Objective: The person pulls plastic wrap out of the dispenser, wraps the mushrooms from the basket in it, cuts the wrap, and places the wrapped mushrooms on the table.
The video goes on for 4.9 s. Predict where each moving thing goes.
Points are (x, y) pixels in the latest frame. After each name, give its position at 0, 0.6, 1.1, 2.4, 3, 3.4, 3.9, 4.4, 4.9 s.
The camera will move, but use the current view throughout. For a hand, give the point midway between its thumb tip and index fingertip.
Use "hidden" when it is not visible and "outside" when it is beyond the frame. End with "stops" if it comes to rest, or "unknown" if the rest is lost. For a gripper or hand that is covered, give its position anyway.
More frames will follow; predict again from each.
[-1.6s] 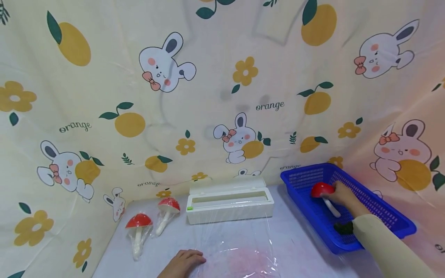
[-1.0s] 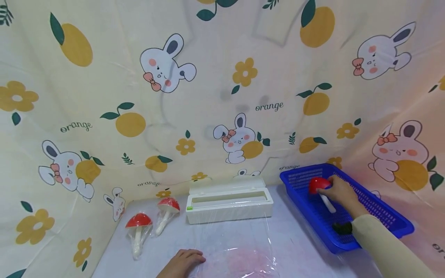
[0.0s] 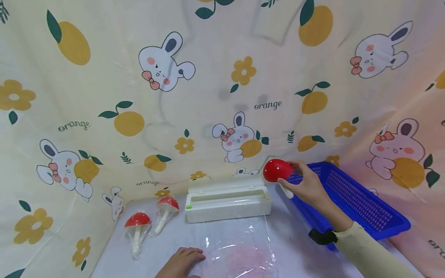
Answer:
red-capped toy mushroom: (279, 173) (244, 207) (228, 233) (222, 243) (225, 242) stops
clear plastic wrap sheet: (236, 247) (236, 247) (236, 247) (233, 249) (235, 245) (235, 246) (241, 242) (241, 242) (239, 237)
left hand: (211, 268) (211, 267) (211, 270) (206, 260) (217, 236) (221, 239) (225, 243) stops
right hand: (288, 172) (251, 206) (234, 232) (227, 238) (228, 234) (233, 230) (264, 266) (269, 265) (260, 230)

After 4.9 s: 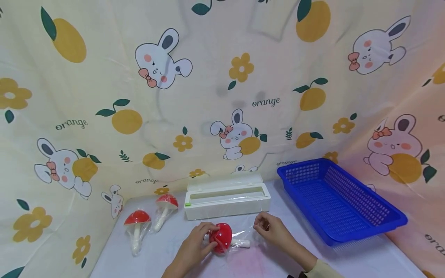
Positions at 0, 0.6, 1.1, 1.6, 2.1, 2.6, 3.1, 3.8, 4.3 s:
red-capped toy mushroom: (226, 239) (224, 236) (224, 231) (223, 222) (224, 218) (222, 212) (221, 208) (218, 194) (215, 184)
clear plastic wrap sheet: (238, 233) (231, 230) (231, 227) (230, 221) (231, 218) (228, 211) (228, 207) (225, 195) (224, 187)
left hand: (223, 238) (220, 233) (219, 226) (218, 215) (218, 210) (212, 206) (217, 209) (214, 197) (213, 187)
right hand: (259, 227) (243, 236) (243, 236) (245, 224) (244, 221) (243, 212) (243, 208) (239, 195) (238, 181)

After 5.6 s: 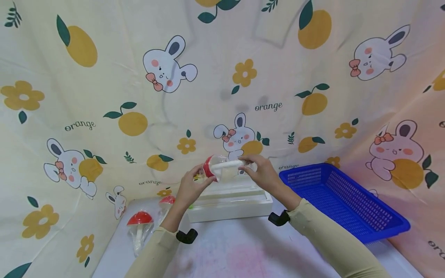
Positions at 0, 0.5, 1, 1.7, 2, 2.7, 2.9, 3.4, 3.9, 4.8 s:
red-capped toy mushroom: (218, 167) (219, 163) (219, 172) (221, 206) (221, 219) (220, 221) (220, 219) (221, 216) (219, 211) (219, 191)
clear plastic wrap sheet: (227, 173) (228, 170) (227, 176) (229, 205) (228, 216) (227, 217) (227, 216) (228, 214) (227, 210) (227, 191)
left hand: (215, 171) (215, 167) (215, 177) (217, 209) (218, 224) (216, 222) (215, 219) (214, 212) (215, 217) (215, 192)
right hand: (243, 164) (244, 160) (244, 169) (246, 204) (247, 219) (243, 219) (242, 222) (245, 219) (243, 214) (245, 193)

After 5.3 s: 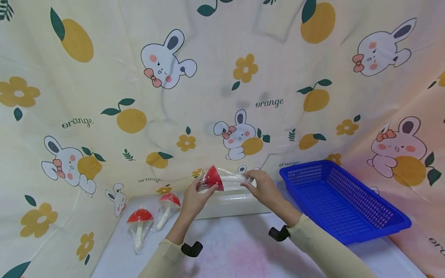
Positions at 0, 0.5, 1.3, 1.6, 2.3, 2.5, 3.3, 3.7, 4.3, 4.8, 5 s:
red-capped toy mushroom: (219, 179) (219, 174) (219, 177) (218, 190) (222, 216) (222, 219) (223, 222) (222, 223) (223, 224) (219, 225) (219, 225)
clear plastic wrap sheet: (227, 181) (226, 177) (225, 179) (225, 192) (232, 213) (233, 215) (232, 218) (231, 219) (232, 219) (220, 220) (220, 220)
left hand: (215, 180) (215, 175) (214, 177) (214, 192) (216, 217) (217, 220) (219, 225) (218, 226) (211, 222) (192, 209) (193, 206)
right hand: (246, 180) (245, 173) (247, 176) (247, 191) (249, 222) (248, 225) (248, 227) (248, 227) (247, 223) (244, 206) (240, 202)

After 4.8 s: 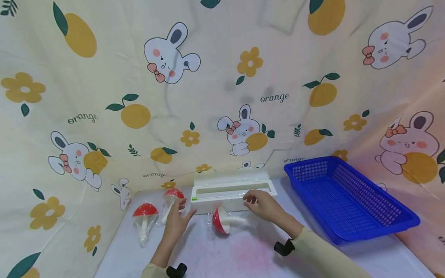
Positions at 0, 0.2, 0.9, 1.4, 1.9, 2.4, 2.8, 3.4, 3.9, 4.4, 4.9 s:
green slide cutter: (194, 199) (194, 199) (194, 199) (194, 199) (194, 199) (194, 199) (194, 199) (194, 199) (194, 199) (197, 199) (219, 197)
left hand: (196, 204) (197, 201) (202, 196) stops
right hand: (248, 202) (244, 198) (240, 189) (227, 187) (213, 191) (204, 196) (202, 197) (200, 198) (200, 199) (203, 199) (225, 198)

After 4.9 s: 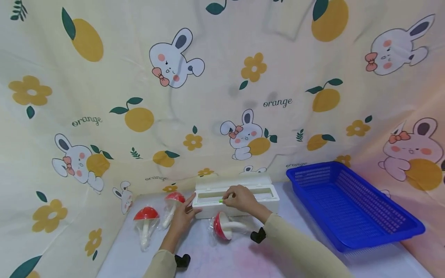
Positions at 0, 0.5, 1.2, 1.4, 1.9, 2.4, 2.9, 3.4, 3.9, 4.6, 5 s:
green slide cutter: (221, 201) (246, 198) (275, 197) stops
left hand: (203, 200) (202, 200) (202, 200) (203, 200) (205, 202) (205, 210) (210, 219) (218, 231) (219, 224) (219, 222) (219, 217)
right hand: (227, 202) (252, 200) (280, 199) (281, 199) (269, 200) (268, 207) (265, 229) (258, 237) (247, 226) (244, 228) (244, 222)

